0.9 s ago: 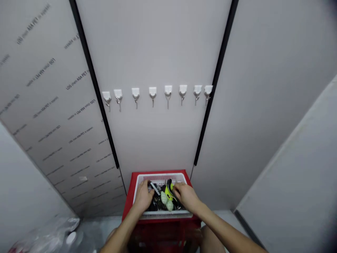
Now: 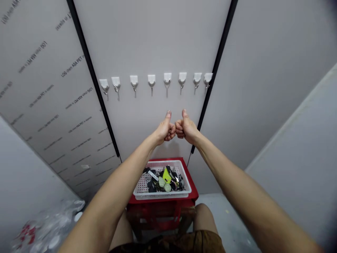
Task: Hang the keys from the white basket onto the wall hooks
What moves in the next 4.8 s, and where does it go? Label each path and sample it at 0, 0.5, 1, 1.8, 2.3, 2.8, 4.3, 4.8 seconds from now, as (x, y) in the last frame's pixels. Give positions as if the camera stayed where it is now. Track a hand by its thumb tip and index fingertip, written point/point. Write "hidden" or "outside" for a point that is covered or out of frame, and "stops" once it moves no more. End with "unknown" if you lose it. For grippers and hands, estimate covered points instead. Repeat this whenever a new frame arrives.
black lanyard keychain with green charms: (165, 179) (165, 179) (168, 177) (194, 137) (203, 123) (204, 125) (201, 126) (201, 126)
left hand: (168, 112)/(172, 131) (165, 158)/(162, 166) (167, 174)/(166, 171) (195, 113)/(201, 118) unknown
right hand: (184, 109)/(183, 128) (166, 156)/(171, 163) (172, 168)/(173, 170) (207, 97)/(206, 101) (214, 85)/(211, 86) (213, 88)/(209, 88) (173, 186)/(169, 181) (172, 173)/(172, 175)

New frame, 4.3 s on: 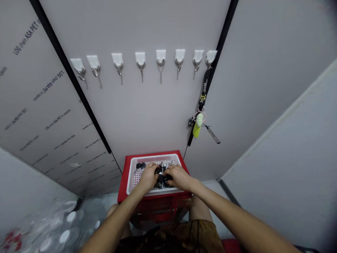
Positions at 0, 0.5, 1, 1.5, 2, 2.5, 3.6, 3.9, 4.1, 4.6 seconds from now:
key bunch with large black fob: hidden (164, 170) (168, 161) (194, 90) (193, 82) stops
pair of black-headed keys: hidden hidden hidden hidden hidden hidden (155, 169) (164, 165) (171, 154) (177, 87)
left hand: (156, 176)/(161, 169) (156, 169)/(161, 167) (169, 162)/(171, 157) (193, 90)/(191, 85) (191, 87)/(189, 84) (158, 159)/(160, 156) unknown
right hand: (169, 183)/(165, 178) (167, 169)/(168, 171) (170, 154)/(171, 157) (202, 75)/(202, 74) (204, 70)/(199, 68) (171, 165)/(166, 163) (164, 173)/(162, 171) (169, 160)/(166, 159) (173, 147)/(171, 147) (187, 74)/(183, 74)

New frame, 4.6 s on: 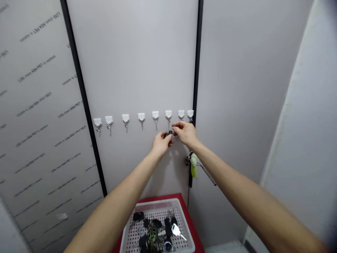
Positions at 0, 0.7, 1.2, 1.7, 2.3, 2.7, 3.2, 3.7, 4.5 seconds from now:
black-headed keys on a ring: hidden hidden hidden (149, 222) (150, 206) (159, 159) (155, 123) (157, 132) (157, 133)
left hand: (172, 135)/(171, 133) (165, 142)/(163, 140) (145, 220)/(147, 212) (145, 222)/(148, 220) (154, 209)/(156, 201) (160, 165)/(162, 163) (156, 122)/(157, 126) (155, 140)/(154, 137) (144, 233)/(148, 227)
right hand: (174, 128)/(171, 127) (173, 129)/(170, 125) (160, 219)/(156, 216) (154, 217)/(151, 219) (153, 200)/(153, 201) (162, 153)/(161, 152) (158, 116)/(155, 114) (159, 128)/(157, 124) (156, 239)/(149, 234)

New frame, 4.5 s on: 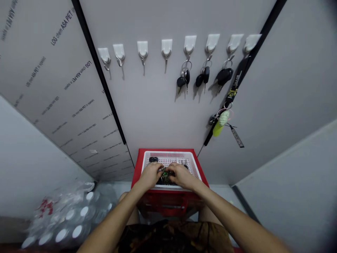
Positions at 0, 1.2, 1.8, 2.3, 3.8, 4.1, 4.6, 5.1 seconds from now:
bunch of black and silver keys: hidden (181, 170) (173, 163) (171, 161) (167, 76) stops
left hand: (161, 172)/(165, 169) (158, 174)/(162, 171) (174, 167)/(177, 164) (172, 160)/(173, 160) (160, 102)/(155, 97) (159, 164)/(161, 158) (151, 177)/(159, 176) (156, 170)/(157, 170)
right hand: (171, 177)/(165, 173) (182, 175)/(177, 172) (174, 156)/(175, 156) (178, 161)/(173, 159) (176, 80)/(169, 77) (175, 162)/(171, 162) (167, 179)/(163, 176) (166, 174)/(162, 173)

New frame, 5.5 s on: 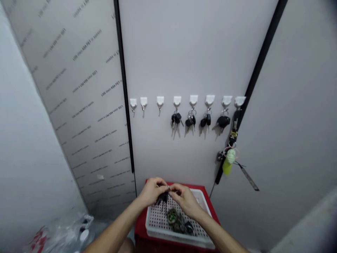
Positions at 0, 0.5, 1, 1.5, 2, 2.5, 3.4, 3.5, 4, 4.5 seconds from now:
bunch of several black-headed keys: (163, 196) (165, 140) (160, 116) stops
small set of black-headed keys: (160, 195) (160, 195) (160, 195) (160, 195) (160, 195) (163, 197) (157, 188) (154, 176) (142, 113) (142, 116)
left hand: (167, 188)/(168, 190) (162, 132)/(164, 137) (157, 108)/(157, 111) (153, 135)/(151, 128) (164, 209)/(166, 204) (159, 198)/(161, 198) (157, 184)/(160, 186) (155, 170)/(157, 173) (141, 105)/(142, 106) (139, 109)/(142, 110)
right hand: (170, 192)/(168, 194) (167, 133)/(165, 130) (163, 108)/(159, 108) (166, 133)/(161, 127) (181, 218)/(174, 211) (167, 200)/(164, 197) (161, 191)/(156, 188) (158, 177)/(155, 173) (144, 116)/(144, 108) (143, 121)/(140, 113)

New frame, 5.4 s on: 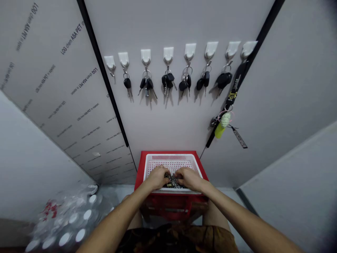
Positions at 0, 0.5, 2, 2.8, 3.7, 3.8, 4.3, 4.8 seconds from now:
key bunch with brass-green ornament: (171, 181) (167, 179) (125, 123) (108, 93) (111, 95) (111, 95) (111, 95) (113, 92)
left hand: (169, 181)/(170, 177) (163, 168)/(163, 166) (124, 107)/(130, 113) (105, 75)/(110, 79) (184, 98)/(156, 52) (191, 95)/(164, 47) (158, 106)/(143, 77) (119, 101)/(109, 86)
right hand: (179, 181)/(175, 180) (174, 177)/(170, 175) (136, 112)/(133, 108) (110, 91)/(108, 88) (197, 86)/(231, 36) (197, 83)/(233, 28) (162, 101)/(167, 75) (143, 85)/(148, 74)

